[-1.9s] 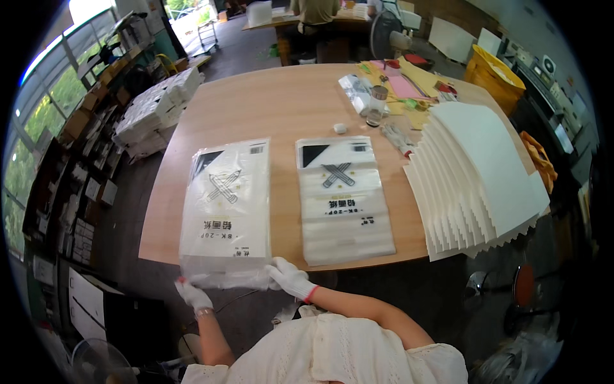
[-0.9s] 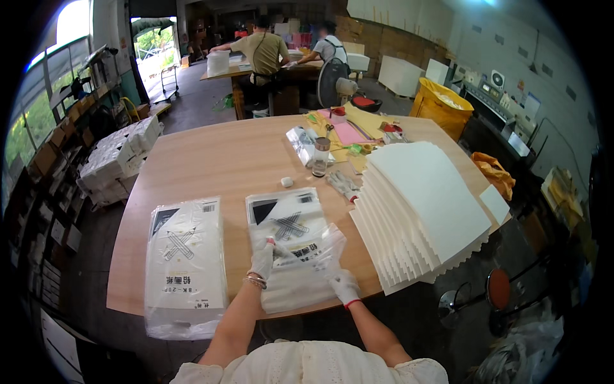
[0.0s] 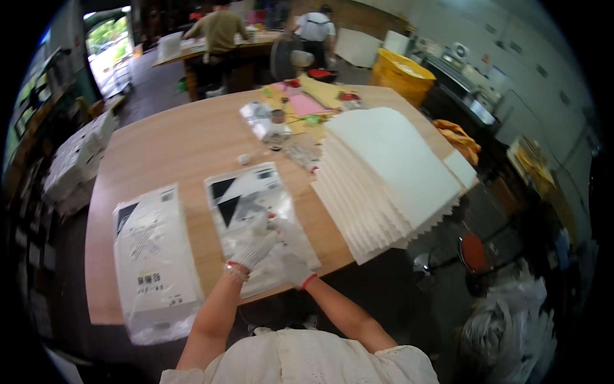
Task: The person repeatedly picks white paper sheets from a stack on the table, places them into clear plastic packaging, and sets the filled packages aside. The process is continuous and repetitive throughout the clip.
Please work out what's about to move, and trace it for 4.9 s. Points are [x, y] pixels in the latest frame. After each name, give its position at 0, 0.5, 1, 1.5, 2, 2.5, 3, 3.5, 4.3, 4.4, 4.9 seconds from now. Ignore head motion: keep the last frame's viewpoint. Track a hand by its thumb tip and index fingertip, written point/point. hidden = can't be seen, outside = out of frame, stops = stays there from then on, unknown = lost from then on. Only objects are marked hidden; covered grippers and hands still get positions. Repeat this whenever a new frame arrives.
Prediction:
clear printed plastic bag: [261, 230] [273, 243] [264, 248] [257, 238] [265, 227] [278, 272] [268, 266] [149, 266] stops
bundle of white paper sheets: [398, 158] [390, 148] [370, 225] [309, 269] [287, 266] [282, 277] [270, 261] [151, 259] stops
left hand: [276, 232]/[274, 216] [335, 268]/[338, 254] [329, 294]/[330, 266] [289, 251]/[283, 232] [267, 258]/[270, 249] [253, 325]/[252, 320] [249, 315]/[250, 315] [134, 322]/[135, 320] [134, 300]/[124, 294] [152, 316]/[139, 308] [269, 281]/[265, 276]
right hand: [273, 254]/[273, 243] [423, 202]/[422, 188] [418, 264]/[402, 258] [342, 306]/[343, 299] [318, 242]/[323, 237] [326, 312]/[323, 290] [331, 292]/[326, 289] [204, 307]/[205, 310] [170, 260]/[180, 241] [184, 294]/[192, 264] [300, 298]/[299, 288]

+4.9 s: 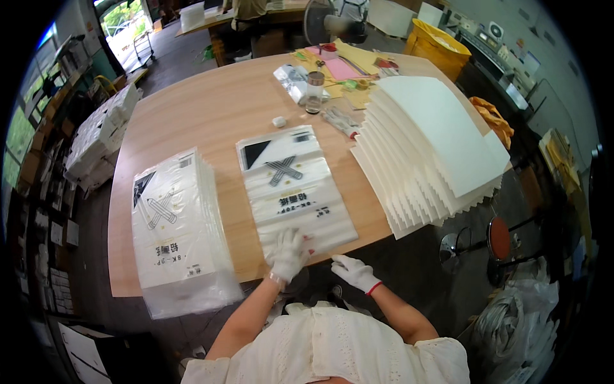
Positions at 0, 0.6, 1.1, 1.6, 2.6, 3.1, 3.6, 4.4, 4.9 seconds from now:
clear printed plastic bag: [295, 194] [293, 192] [298, 192] [315, 199] [288, 189] [290, 179] [309, 243] [188, 218] [175, 233]
bundle of white paper sheets: [441, 130] [441, 130] [441, 130] [447, 124] [336, 228] [310, 229] [309, 245] [187, 208] [174, 226]
left hand: [304, 250]/[300, 244] [281, 209]/[283, 211] [301, 187]/[299, 170] [358, 232]/[361, 212] [297, 195]/[287, 177] [305, 224]/[306, 216] [283, 298]/[283, 289] [167, 295]/[165, 298] [250, 299]/[251, 296]
right hand: [333, 270]/[333, 259] [310, 221]/[311, 215] [303, 226]/[302, 211] [467, 177]/[471, 159] [369, 273]/[370, 262] [340, 211]/[350, 200] [351, 288]/[350, 269] [249, 257]/[241, 252] [298, 277]/[294, 276]

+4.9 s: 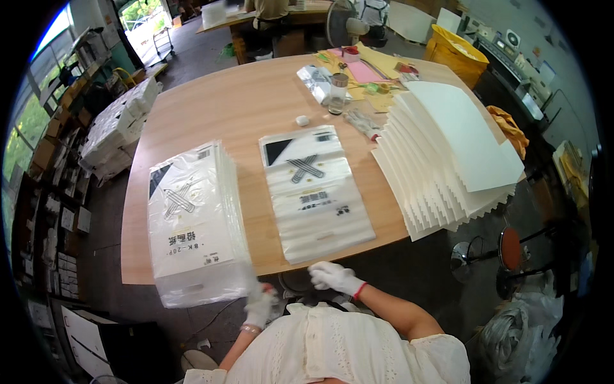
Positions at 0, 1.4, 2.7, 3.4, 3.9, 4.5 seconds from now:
clear printed plastic bag: [314, 193] [322, 190] [352, 191] [339, 211] [320, 192] [315, 172]
bundle of white paper sheets: [460, 132] [460, 132] [469, 132] [437, 200] [361, 235] [333, 225]
left hand: [263, 294]/[264, 291] [320, 231]/[313, 231] [347, 209]/[346, 186] [388, 271]/[397, 234] [336, 194]/[339, 182] [294, 204]/[295, 198]
right hand: [313, 274]/[310, 273] [344, 257]/[339, 256] [467, 180]/[478, 153] [446, 243]/[442, 227] [388, 267]/[390, 257] [365, 201]/[368, 186]

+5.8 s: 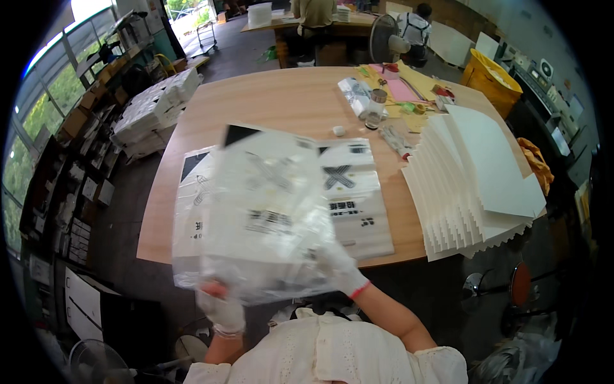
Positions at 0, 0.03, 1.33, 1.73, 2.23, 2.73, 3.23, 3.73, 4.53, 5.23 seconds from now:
clear printed plastic bag: [269, 211] [249, 205] [221, 211] [221, 211] [221, 211] [221, 211] [221, 211] [221, 211] [221, 211] hidden
bundle of white paper sheets: [269, 202] [250, 195] [221, 204] [221, 204] [221, 204] [221, 204] [221, 204] [221, 204] [221, 204] hidden
clear printed plastic bag: [353, 200] [353, 200] [359, 199] [377, 212] [414, 220] [392, 223] [358, 212] [346, 189] [347, 230] [220, 210]
bundle of white paper sheets: [491, 158] [491, 158] [491, 158] [491, 158] [504, 157] [464, 225] [378, 264] [352, 238] [342, 223] [218, 203]
left hand: [228, 284]/[225, 287] [207, 278]/[205, 280] [309, 190]/[315, 192] [346, 200]/[344, 185] [407, 245]/[414, 232] [405, 283]/[417, 260] [369, 244]/[371, 231] [320, 223]/[322, 213] [297, 293]/[299, 292] [176, 272]/[176, 263]
right hand: [325, 258]/[317, 253] [306, 257]/[297, 254] [367, 230]/[370, 223] [351, 238]/[348, 231] [494, 193]/[498, 182] [465, 277]/[461, 254] [393, 286]/[395, 278] [382, 220]/[387, 212] [379, 303]/[381, 286] [257, 272]/[256, 272]

